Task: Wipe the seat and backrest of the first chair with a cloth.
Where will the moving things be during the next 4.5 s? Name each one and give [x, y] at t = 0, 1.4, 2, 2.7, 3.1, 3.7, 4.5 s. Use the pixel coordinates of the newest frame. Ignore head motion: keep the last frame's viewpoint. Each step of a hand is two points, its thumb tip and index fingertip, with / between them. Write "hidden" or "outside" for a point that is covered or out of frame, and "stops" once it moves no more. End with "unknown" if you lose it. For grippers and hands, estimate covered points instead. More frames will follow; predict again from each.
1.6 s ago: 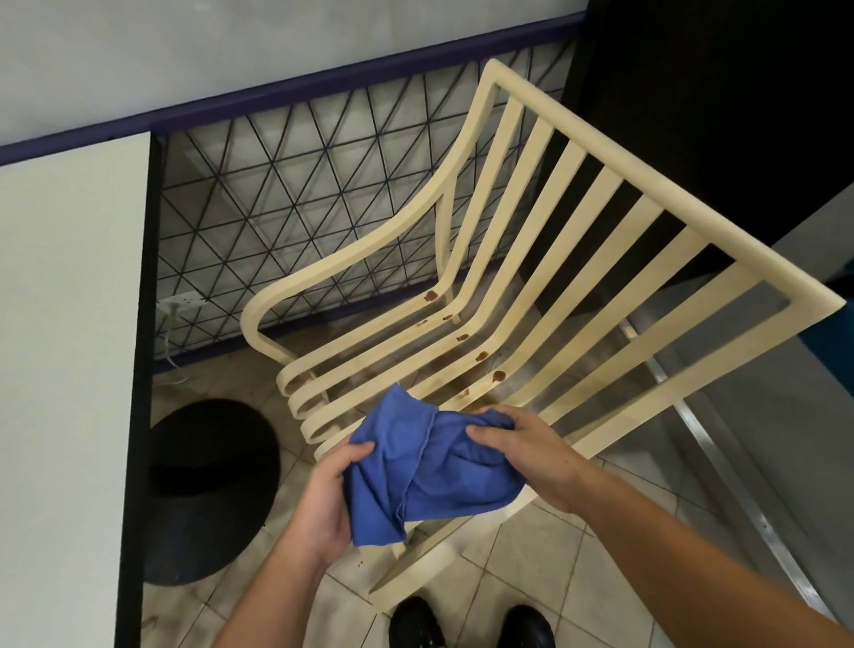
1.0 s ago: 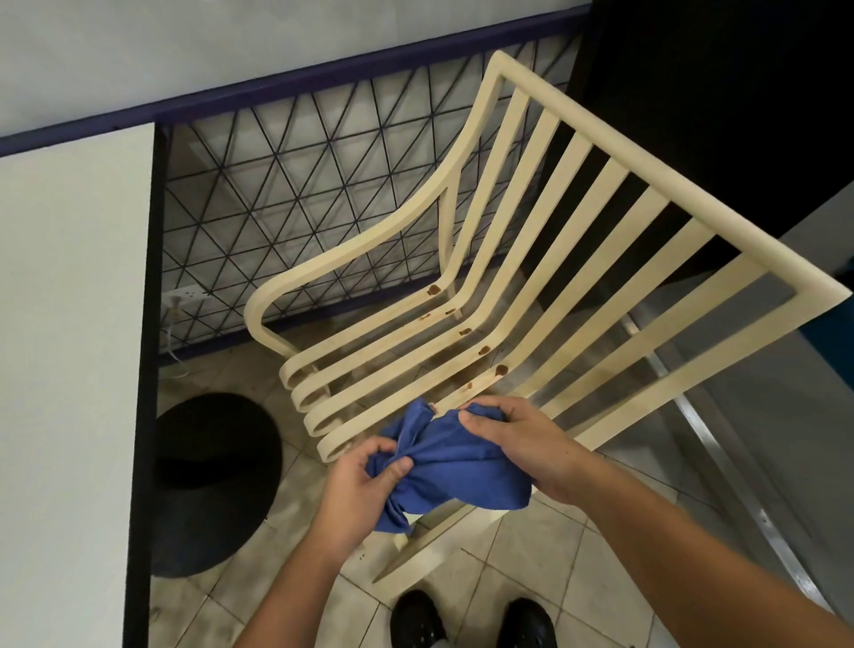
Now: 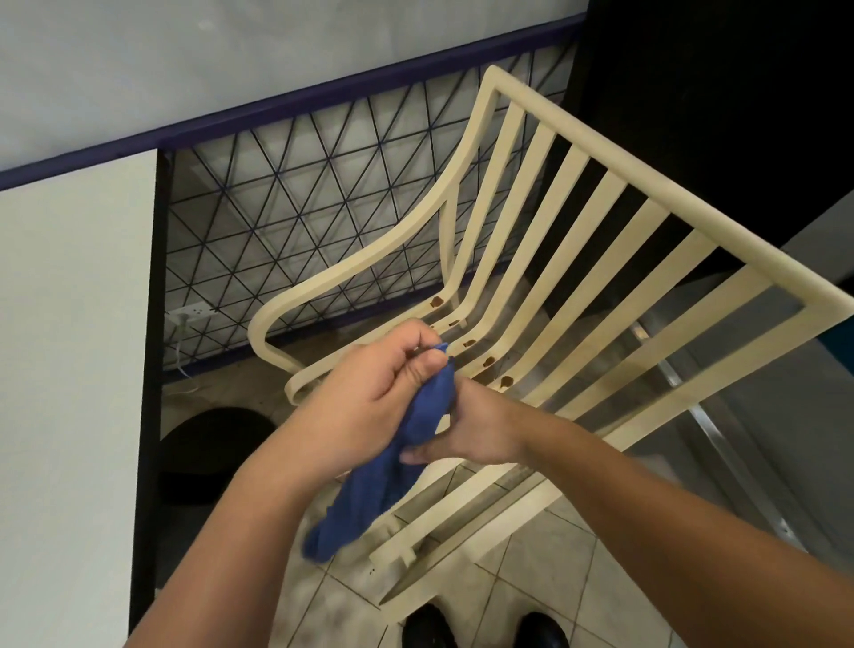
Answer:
blue cloth: [390, 461] [453, 425] [440, 426] [421, 403] [445, 466] [442, 455] [417, 486]
left hand: [435, 341]/[437, 359] [421, 406]/[426, 413] [404, 447]/[398, 377] [374, 374]/[378, 391] [430, 449]/[437, 430] [441, 416]/[463, 402] [413, 458]/[415, 464]
right hand: [402, 453]/[392, 413] [462, 404]/[454, 376] [481, 387]/[474, 374] [483, 368]/[480, 365] [449, 437]/[443, 433] [433, 407]/[420, 403] [505, 446]/[513, 428]

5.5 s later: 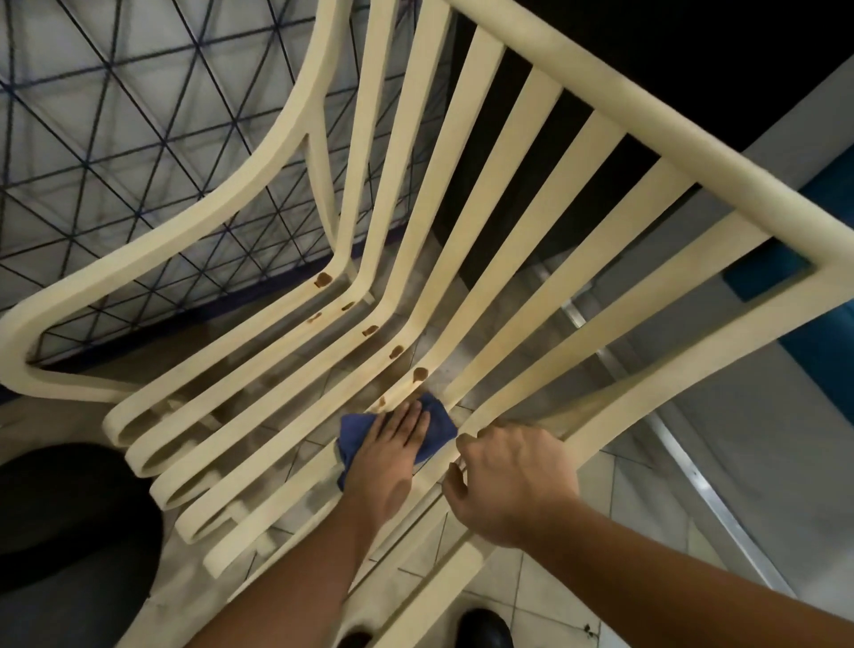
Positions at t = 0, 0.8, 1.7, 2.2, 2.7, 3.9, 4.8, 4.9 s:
blue cloth: [392, 436] [304, 505] [252, 525] [264, 509] [301, 479] [271, 510] [375, 414] [375, 413]
left hand: [408, 457]/[425, 405] [310, 569]/[331, 482] [259, 555]/[253, 502] [271, 540]/[276, 481] [328, 481]/[327, 448] [301, 521]/[294, 485] [406, 416]/[391, 374] [407, 414]/[393, 373]

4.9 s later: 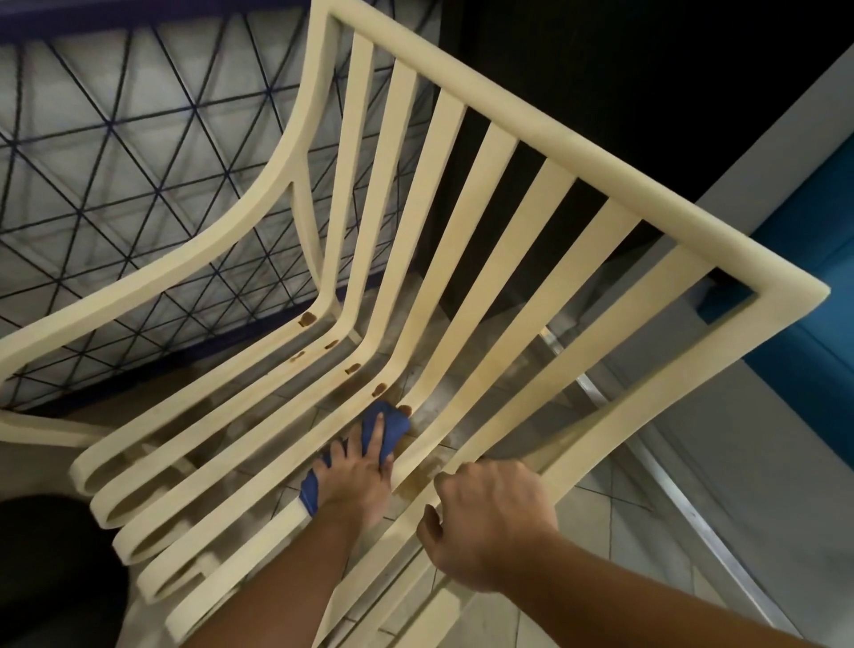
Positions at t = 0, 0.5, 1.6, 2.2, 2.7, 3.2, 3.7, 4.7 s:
blue cloth: [358, 452] [301, 511] [262, 544] [384, 430] [379, 435] [258, 544] [240, 571] [397, 422]
left hand: [391, 452]/[377, 410] [335, 522]/[328, 477] [294, 560]/[290, 508] [405, 445]/[398, 404] [400, 463]/[390, 413] [289, 561]/[279, 503] [270, 589]/[265, 527] [422, 440]/[414, 403]

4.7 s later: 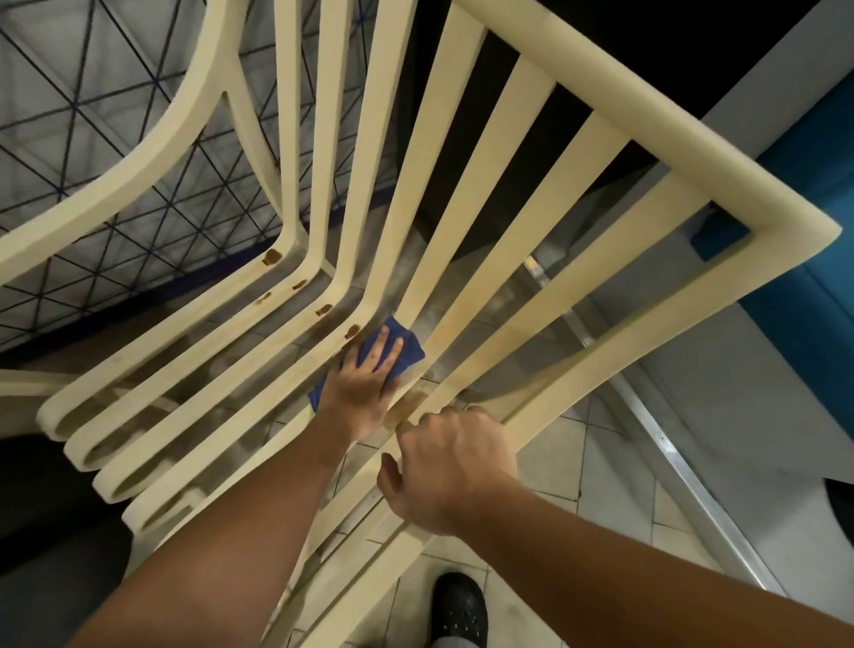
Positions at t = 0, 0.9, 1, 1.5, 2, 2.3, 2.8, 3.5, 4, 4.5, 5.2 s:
blue cloth: [371, 363] [229, 492] [224, 497] [224, 490] [179, 527] [80, 472] [172, 468] [271, 390] [316, 355] [221, 439] [238, 417]
left hand: [396, 381]/[389, 344] [248, 518]/[249, 471] [243, 524]/[245, 477] [213, 493]/[231, 480] [133, 500]/[186, 489] [112, 499]/[101, 483] [186, 499]/[193, 453] [284, 403]/[292, 360] [332, 371]/[338, 328] [232, 452]/[235, 407] [252, 433]/[257, 390]
right hand: [378, 448]/[424, 461] [363, 463]/[410, 436] [362, 466]/[409, 438] [359, 473]/[400, 449] [362, 469]/[400, 447] [362, 469]/[397, 443] [363, 469]/[401, 444] [368, 463]/[399, 445] [367, 459]/[401, 453] [365, 460]/[401, 446] [366, 459]/[398, 445]

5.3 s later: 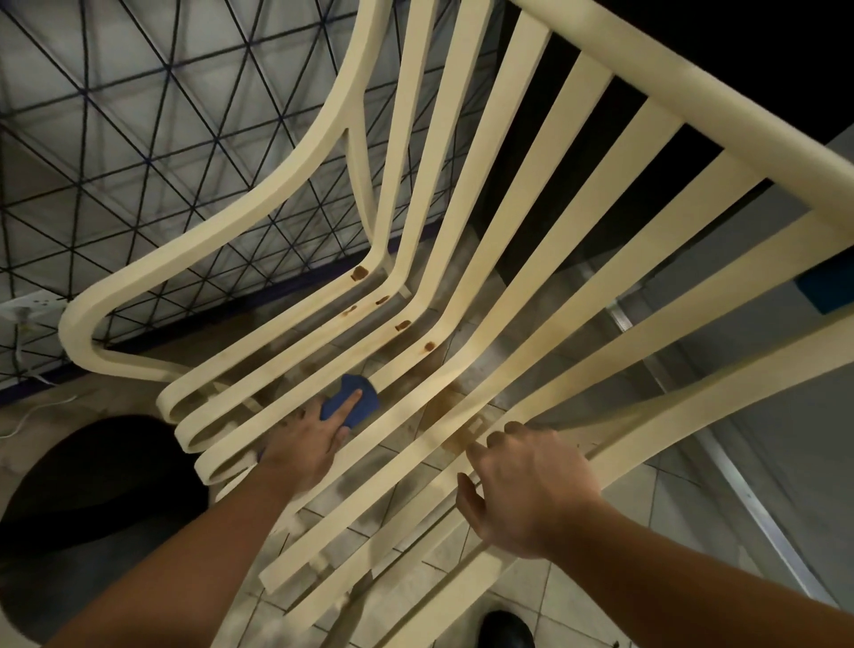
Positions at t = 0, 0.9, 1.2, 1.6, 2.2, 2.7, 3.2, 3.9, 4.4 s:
blue cloth: [338, 408] [401, 365] [342, 410] [303, 435] [403, 361] [422, 351] [356, 398] [253, 465] [316, 477]
left hand: [346, 425]/[353, 386] [404, 387]/[412, 346] [342, 425]/[351, 389] [308, 450]/[315, 410] [409, 377]/[421, 343] [425, 371]/[435, 335] [351, 420]/[368, 386] [247, 492]/[245, 472] [309, 454]/[335, 443]
right hand: [452, 475]/[478, 469] [454, 474]/[492, 478] [452, 472]/[483, 469] [452, 469]/[482, 465] [460, 465]/[499, 482] [461, 467]/[492, 473] [459, 468]/[493, 476] [458, 470]/[494, 472] [462, 468]/[497, 470]

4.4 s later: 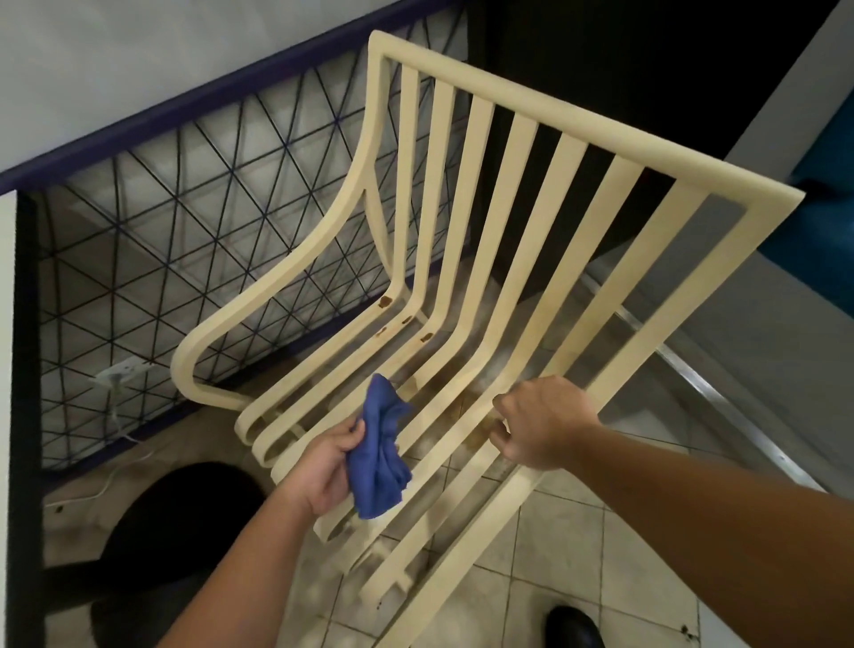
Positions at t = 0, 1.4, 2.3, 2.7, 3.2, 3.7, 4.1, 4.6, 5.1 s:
blue cloth: [376, 449] [413, 445] [388, 472] [449, 405] [310, 438] [329, 425] [375, 380] [380, 377] [347, 407]
left hand: [369, 429]/[387, 423] [432, 465]/[435, 425] [417, 498]/[420, 461] [476, 409]/[473, 387] [302, 421]/[313, 423] [365, 441]/[353, 407] [412, 378]/[400, 349] [414, 380]/[403, 349] [385, 405]/[377, 373]
right hand: [488, 416]/[517, 418] [479, 420]/[493, 412] [472, 425]/[491, 415] [475, 426]/[495, 418] [472, 426]/[500, 422] [472, 428]/[503, 423] [471, 426]/[506, 422] [475, 424]/[511, 426] [476, 421]/[500, 415]

